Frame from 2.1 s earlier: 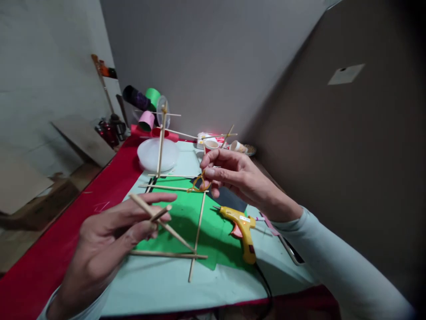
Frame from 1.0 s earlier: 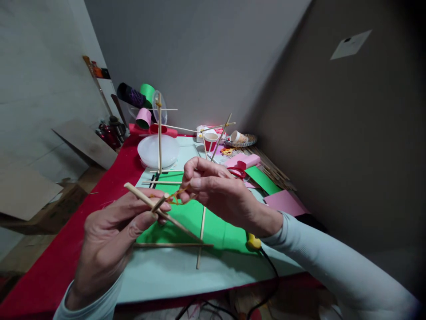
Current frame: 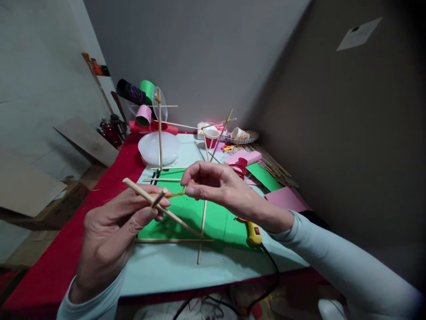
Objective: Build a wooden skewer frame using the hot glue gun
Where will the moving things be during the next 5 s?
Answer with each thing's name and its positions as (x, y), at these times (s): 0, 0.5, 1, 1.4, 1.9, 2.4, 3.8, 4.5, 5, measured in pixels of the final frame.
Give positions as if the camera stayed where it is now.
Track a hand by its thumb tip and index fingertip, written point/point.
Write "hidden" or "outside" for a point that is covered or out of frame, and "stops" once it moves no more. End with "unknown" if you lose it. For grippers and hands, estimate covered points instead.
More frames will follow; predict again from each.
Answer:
wooden skewer frame: (176, 218) (177, 220) (177, 220) (178, 219) (176, 220) (178, 221) (176, 226) (180, 227) (182, 226)
yellow rubber band: (176, 193) (177, 185) (161, 186) (172, 195) (168, 192) (179, 191) (160, 208) (184, 198) (188, 206)
left hand: (156, 205)/(161, 199) (158, 202)/(166, 202) (155, 205)/(161, 198) (156, 204)/(163, 197) (158, 201)/(165, 196) (164, 196)/(170, 193) (166, 200)/(159, 202) (165, 204)/(163, 198) (178, 203)/(169, 192)
right hand: (180, 195)/(186, 189) (176, 189)/(185, 189) (157, 195)/(168, 194) (165, 192)/(170, 193) (165, 194)/(169, 197) (184, 185)/(187, 190) (165, 212)/(151, 216) (179, 193)/(181, 191) (182, 200)/(185, 200)

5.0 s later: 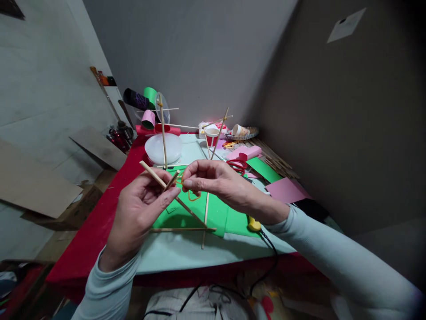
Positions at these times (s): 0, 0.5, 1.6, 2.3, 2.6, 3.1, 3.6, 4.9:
yellow rubber band: (188, 189) (184, 191) (193, 181) (179, 195) (181, 195) (176, 200) (180, 196) (188, 182)
left hand: (180, 188)/(173, 180) (182, 188)/(175, 182) (177, 187)/(172, 186) (177, 187)/(174, 183) (176, 188)/(174, 185) (176, 186)/(175, 185) (176, 186)/(174, 184) (174, 190)/(170, 193)
right hand: (182, 184)/(185, 184) (178, 187)/(182, 188) (197, 180)/(200, 178) (186, 194)/(186, 191) (186, 192)/(186, 184) (183, 188)/(184, 191) (182, 190)/(186, 194) (197, 181)/(204, 177)

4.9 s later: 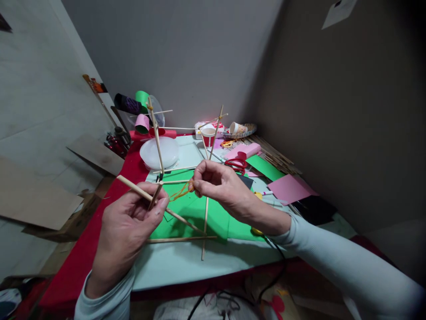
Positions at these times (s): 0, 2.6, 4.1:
yellow rubber band: (182, 190) (178, 189) (165, 203)
right hand: (192, 188)/(199, 183) (204, 168)/(202, 167) (174, 203)/(166, 214)

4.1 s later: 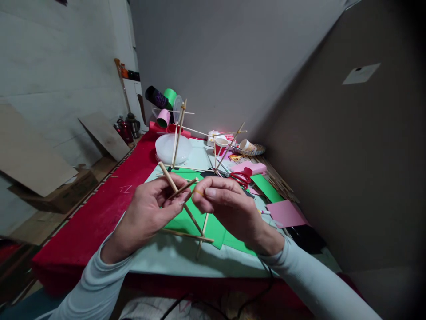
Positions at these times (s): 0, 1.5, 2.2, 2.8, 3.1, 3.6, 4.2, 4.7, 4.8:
yellow rubber band: (194, 192) (172, 178) (180, 191) (185, 199) (191, 199) (203, 205) (170, 172) (176, 183) (176, 185)
left hand: (192, 196)/(190, 190) (187, 195)/(194, 191) (189, 194)/(184, 185) (187, 192)/(187, 186) (185, 193)/(186, 188) (187, 195)/(187, 190) (186, 193)/(183, 199) unknown
right hand: (206, 193)/(196, 201) (176, 199)/(169, 179) (184, 195)/(173, 174) (196, 212)/(194, 193) (199, 211)/(202, 200) (222, 198)/(221, 158) (184, 184)/(178, 106) (166, 185)/(147, 191) (157, 188)/(144, 189)

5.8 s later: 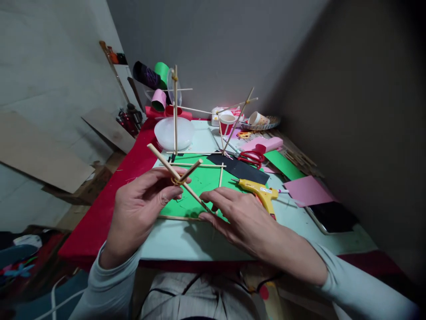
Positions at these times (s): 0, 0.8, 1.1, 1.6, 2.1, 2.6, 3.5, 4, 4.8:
yellow rubber band: hidden (183, 184) (185, 185) (201, 183) (224, 163) (179, 148) (160, 170) (164, 178) (185, 184)
left hand: (182, 185)/(184, 173) (184, 184)/(184, 162) (186, 183)/(189, 163) (180, 183)/(181, 171) (186, 181)/(188, 173) (185, 178)/(186, 174) (184, 182)/(185, 177) (186, 181)/(192, 179) (184, 182)/(187, 169)
right hand: (202, 214)/(203, 208) (193, 182)/(184, 186) (187, 187)/(187, 189) (228, 181)/(235, 194) (229, 170)/(234, 118) unknown

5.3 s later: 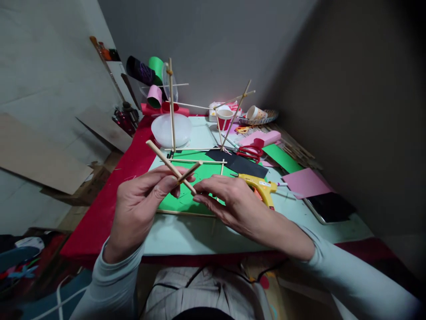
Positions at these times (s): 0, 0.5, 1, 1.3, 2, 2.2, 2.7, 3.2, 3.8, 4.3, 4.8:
wooden skewer frame: (189, 186) (188, 187) (187, 186) (188, 184) (168, 203) (160, 201) (160, 198) (160, 200) (142, 193) (176, 177) (163, 174)
yellow rubber band: (180, 179) (175, 176) (172, 171) (174, 172) (143, 177) (117, 178) (117, 173) (122, 169) (75, 173) (149, 139) (125, 144)
yellow rubber band: (180, 179) (175, 176) (172, 171) (174, 172) (143, 177) (117, 178) (117, 173) (122, 169) (75, 173) (149, 139) (125, 144)
right hand: (194, 199)/(195, 204) (230, 203)/(224, 196) (224, 220)/(219, 224) (223, 217)/(219, 220) (202, 241)/(201, 249) (176, 251)/(176, 256) (228, 198)/(211, 185) (229, 211)/(215, 198) (219, 228)/(206, 212) (212, 249)/(199, 237) (161, 249)/(156, 242)

